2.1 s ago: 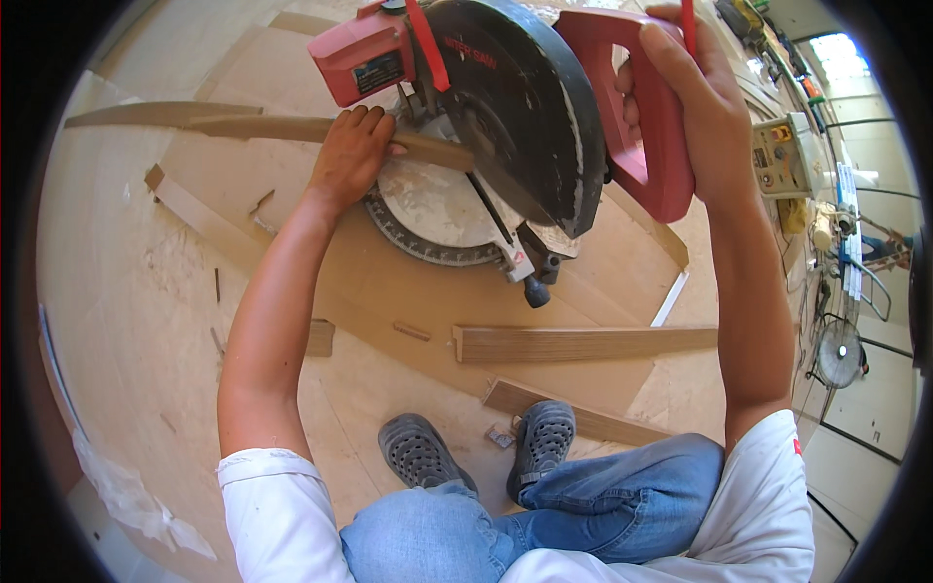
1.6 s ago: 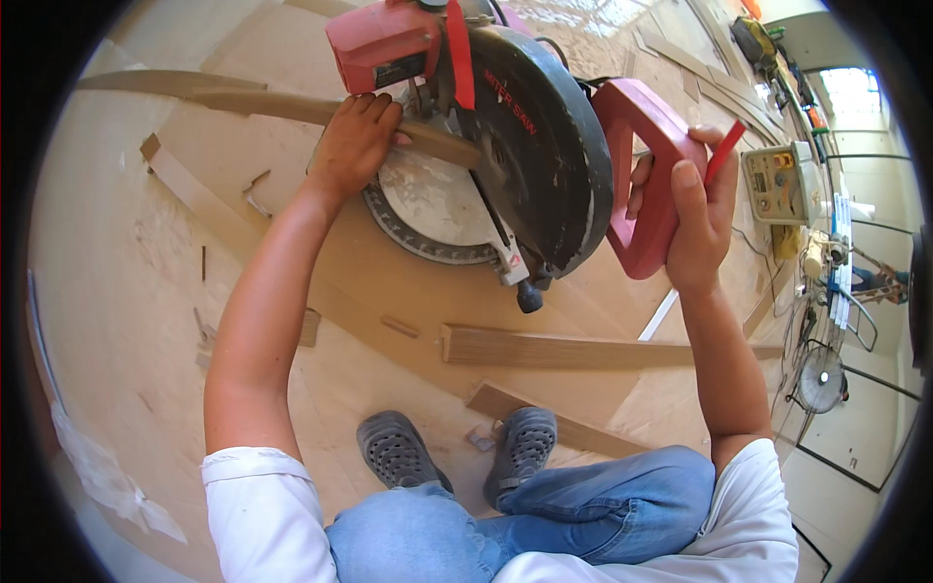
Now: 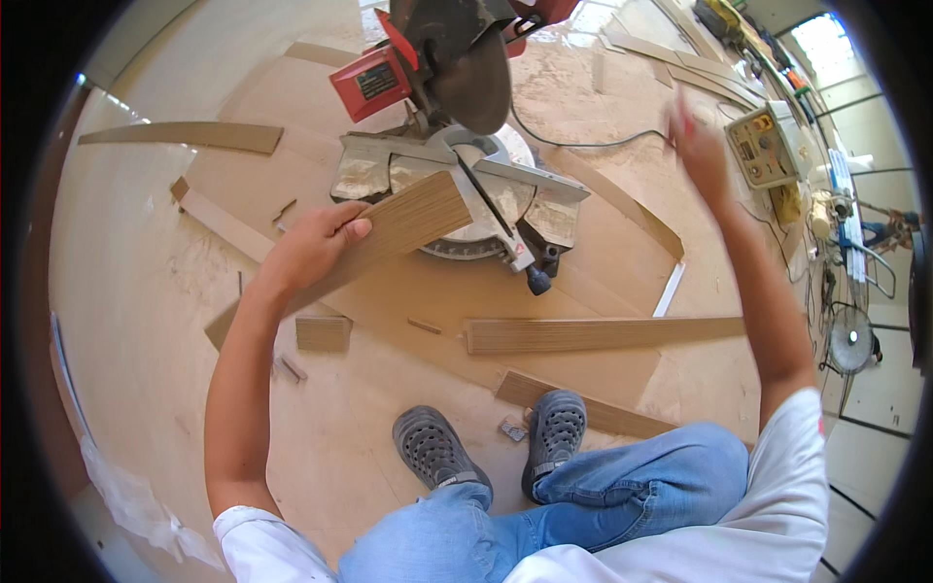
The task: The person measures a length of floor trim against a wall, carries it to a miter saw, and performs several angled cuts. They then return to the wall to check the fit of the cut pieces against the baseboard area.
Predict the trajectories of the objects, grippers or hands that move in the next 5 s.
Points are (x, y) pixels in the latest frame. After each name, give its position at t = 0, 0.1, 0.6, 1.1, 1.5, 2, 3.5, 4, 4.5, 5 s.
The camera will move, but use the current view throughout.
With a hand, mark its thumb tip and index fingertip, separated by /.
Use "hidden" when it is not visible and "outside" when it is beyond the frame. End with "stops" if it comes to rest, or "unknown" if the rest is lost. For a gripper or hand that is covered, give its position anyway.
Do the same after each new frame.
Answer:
short wood-grain trim piece: (353, 254) (357, 268) (314, 359) (329, 398) stops
long wood-grain trim board: (605, 334) (605, 334) (642, 336) (679, 242) (668, 230) (663, 222) (665, 232) (663, 221) stops
red pencil: (688, 128) (660, 252) (613, 325) (647, 219) (614, 208) (567, 198) (534, 204) (556, 202) (538, 202) (531, 200)
red and black miter saw: (459, 117) (459, 117) (459, 117) (459, 117) (459, 117) (459, 117) (437, 118) (440, 101) (459, 111) (458, 114)
left hand: (370, 223)/(369, 210) (368, 242)/(368, 227) (352, 338)/(342, 331) (356, 389)/(350, 381) (328, 384)/(324, 376) (145, 211)/(162, 207) outside outside outside outside
right hand: (664, 115)/(665, 116) (652, 248)/(654, 243) (615, 339)/(625, 323) (644, 230)/(657, 228) (616, 215)/(628, 212) (581, 194)/(586, 191) (539, 199)/(540, 199) (560, 205)/(571, 196) (555, 197)/(558, 192) (548, 196)/(555, 195)

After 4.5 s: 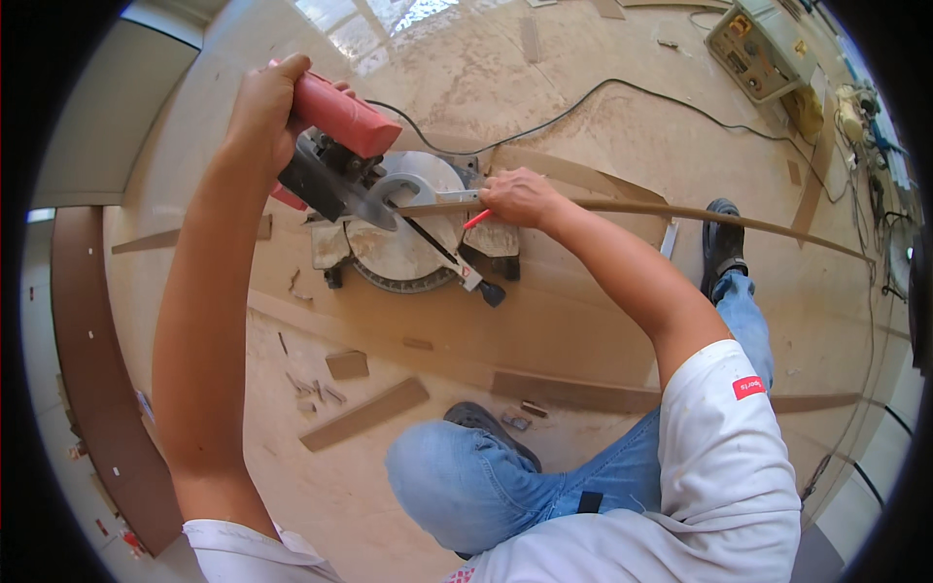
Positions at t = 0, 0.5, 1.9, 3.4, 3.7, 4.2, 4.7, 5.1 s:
short wood-grain trim piece: (364, 414) (364, 414) (364, 414) (364, 414) (361, 412) (322, 441) (431, 394) (511, 380)
long wood-grain trim board: (598, 206) (603, 204) (627, 205) (579, 206) (653, 219) (689, 299) (688, 352) (754, 363)
red pencil: (477, 219) (470, 219) (461, 217) (490, 208) (599, 206) (680, 312) (645, 335) (587, 337)
red and black miter saw: (357, 187) (355, 192) (373, 224) (382, 172) stops
left hand: (307, 55)/(302, 64) (304, 60)/(305, 62) (400, 136)/(359, 124) (309, 371)/(305, 362) (396, 417)/(381, 392) (381, 412)/(379, 399) (435, 421)/(424, 391) (517, 419)/(503, 382)
right hand: (490, 208)/(495, 201) (485, 209)/(493, 205) (479, 213)/(487, 207) (493, 212)/(515, 191) (592, 225)/(610, 209) (665, 331)/(687, 314) (632, 366)/(650, 341) (596, 362)/(590, 348)

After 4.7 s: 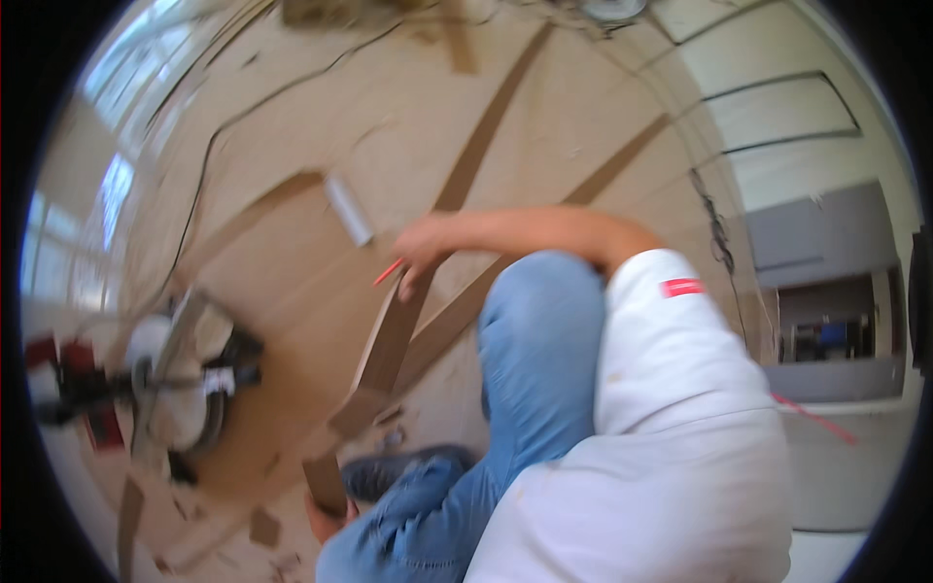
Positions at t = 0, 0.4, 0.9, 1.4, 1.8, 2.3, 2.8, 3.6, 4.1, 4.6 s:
short wood-grain trim piece: (327, 488) (344, 417) (377, 393) (359, 398) (362, 395) (367, 403) (375, 393) (394, 441) (372, 501) (340, 538)
long wood-grain trim board: (433, 240) (499, 181) (519, 173) (519, 173) (517, 155) (498, 166) (417, 285) (431, 309) (416, 327) (383, 369)
long wood-grain trim board: (583, 194) (583, 194) (583, 194) (553, 230) (556, 231) (539, 229) (510, 256) (529, 215) stops
red pencil: (389, 271) (366, 323) (456, 273) (523, 238) (547, 239) (541, 229) (547, 221) (482, 177) (468, 224) (466, 193)
left hand: (349, 504)/(315, 492) (377, 439)/(338, 425) (394, 388)/(380, 378) (373, 416)/(363, 412) (379, 420)/(358, 405) (388, 420)/(361, 402) (392, 408)/(366, 402) (392, 433)/(369, 414) (384, 460)/(364, 452) (351, 497)/(335, 487)
right hand: (404, 303)/(404, 270) (394, 331)/(380, 328) (387, 345)/(378, 346) (509, 240)/(532, 248) (525, 239)/(527, 246) (529, 236)/(528, 240) (527, 225)/(529, 228) (478, 164)/(484, 171) (456, 218)/(454, 215) (452, 201)/(447, 209)

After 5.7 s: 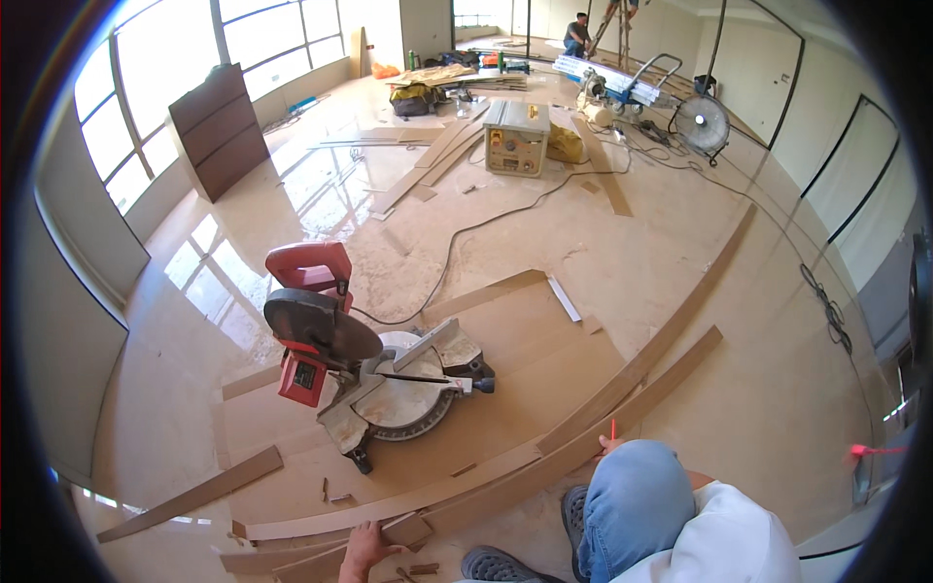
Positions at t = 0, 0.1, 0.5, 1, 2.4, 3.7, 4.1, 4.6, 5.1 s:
long wood-grain trim board: (542, 471) (537, 469) (536, 463) (467, 503) stops
medium wood-grain trim board: (197, 496) (197, 496) (197, 496) (197, 496) (245, 497) (253, 457) (252, 467) (275, 440) (273, 446)
red pencil: (612, 430) (603, 427) (594, 421) (609, 426) (554, 420) (491, 367) (492, 361) (450, 435) (501, 393)
red and black miter saw: (354, 361) (354, 361) (354, 361) (354, 361) (354, 361) (368, 339) (366, 336) (378, 329) (373, 327)
left hand: (404, 548)/(381, 524) (399, 552)/(377, 525) (386, 541)/(375, 527) (360, 528)/(347, 517) (282, 478)/(275, 476) (340, 407)/(326, 406) (343, 411)/(327, 410) (336, 407)/(320, 411) (332, 416)/(317, 413)
right hand: (602, 436)/(597, 443) (594, 436)/(594, 443) (582, 430)/(581, 437) (598, 440)/(600, 448) (551, 426)/(560, 428) (504, 382)/(501, 367) (487, 375)/(498, 380) (437, 439)/(454, 456) (489, 398)/(490, 398)

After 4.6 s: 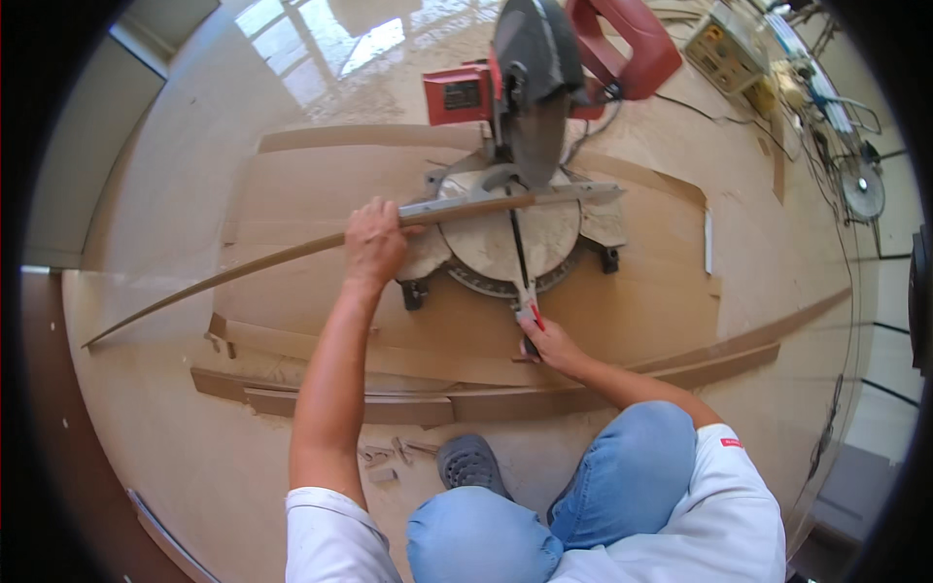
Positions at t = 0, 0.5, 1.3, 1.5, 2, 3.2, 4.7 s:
medium wood-grain trim board: (313, 246) (306, 249) (335, 244) (333, 244) (352, 236) (301, 248) (301, 231)
red pencil: (536, 316) (630, 313) hidden hidden hidden outside (666, 18)
red and black miter saw: (522, 146) (523, 141) (524, 150) (522, 154) (539, 150) (521, 131) (543, 144)
left hand: (417, 219)/(393, 216) (405, 228)/(387, 216) (464, 220)/(461, 203) (463, 215)/(461, 206) (478, 218)/(471, 202) (452, 222)/(449, 213) (459, 219)/(455, 213)
right hand: (521, 313)/(525, 341) (619, 313)/(610, 307) outside outside outside outside/(575, 3) (628, 13)/(622, 27)

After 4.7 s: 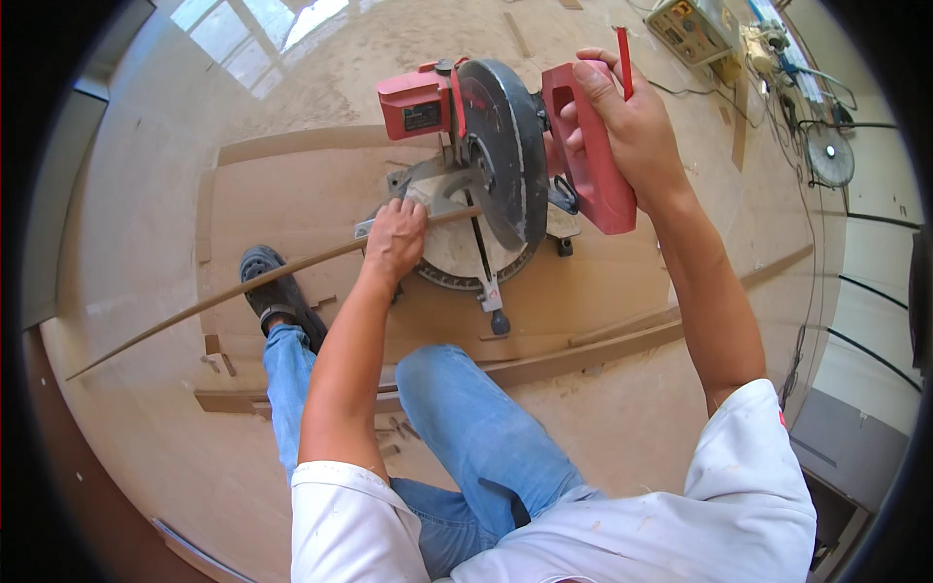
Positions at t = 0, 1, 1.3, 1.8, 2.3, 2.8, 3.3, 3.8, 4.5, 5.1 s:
medium wood-grain trim board: (284, 271) (280, 271) (276, 274) (271, 272) (254, 296) (234, 459) (277, 426) (330, 419) (467, 417) (660, 404)
red pencil: (624, 63) (639, 247) (610, 305) (581, 3) outside outside outside (621, 188) (661, 382) (531, 406)
red and black miter saw: (496, 168) (491, 207) (490, 223) (489, 150) (471, 139) (466, 141) (469, 123) (467, 165) stops
left hand: (421, 225)/(417, 220) (417, 221)/(417, 217) (416, 224)/(417, 217) (417, 222)/(413, 214) (376, 285)/(358, 261) (356, 452)/(330, 429) (410, 432)/(400, 401) (471, 427)/(464, 403) (412, 425)/(395, 407) (470, 396)/(456, 389)
right hand: (584, 65)/(576, 64) (597, 229)/(606, 193) (578, 287)/(595, 250) (558, 20)/(552, 34) outside/(523, 12) outside outside (624, 184)/(610, 180) (663, 408)/(667, 391) (545, 421)/(542, 402)

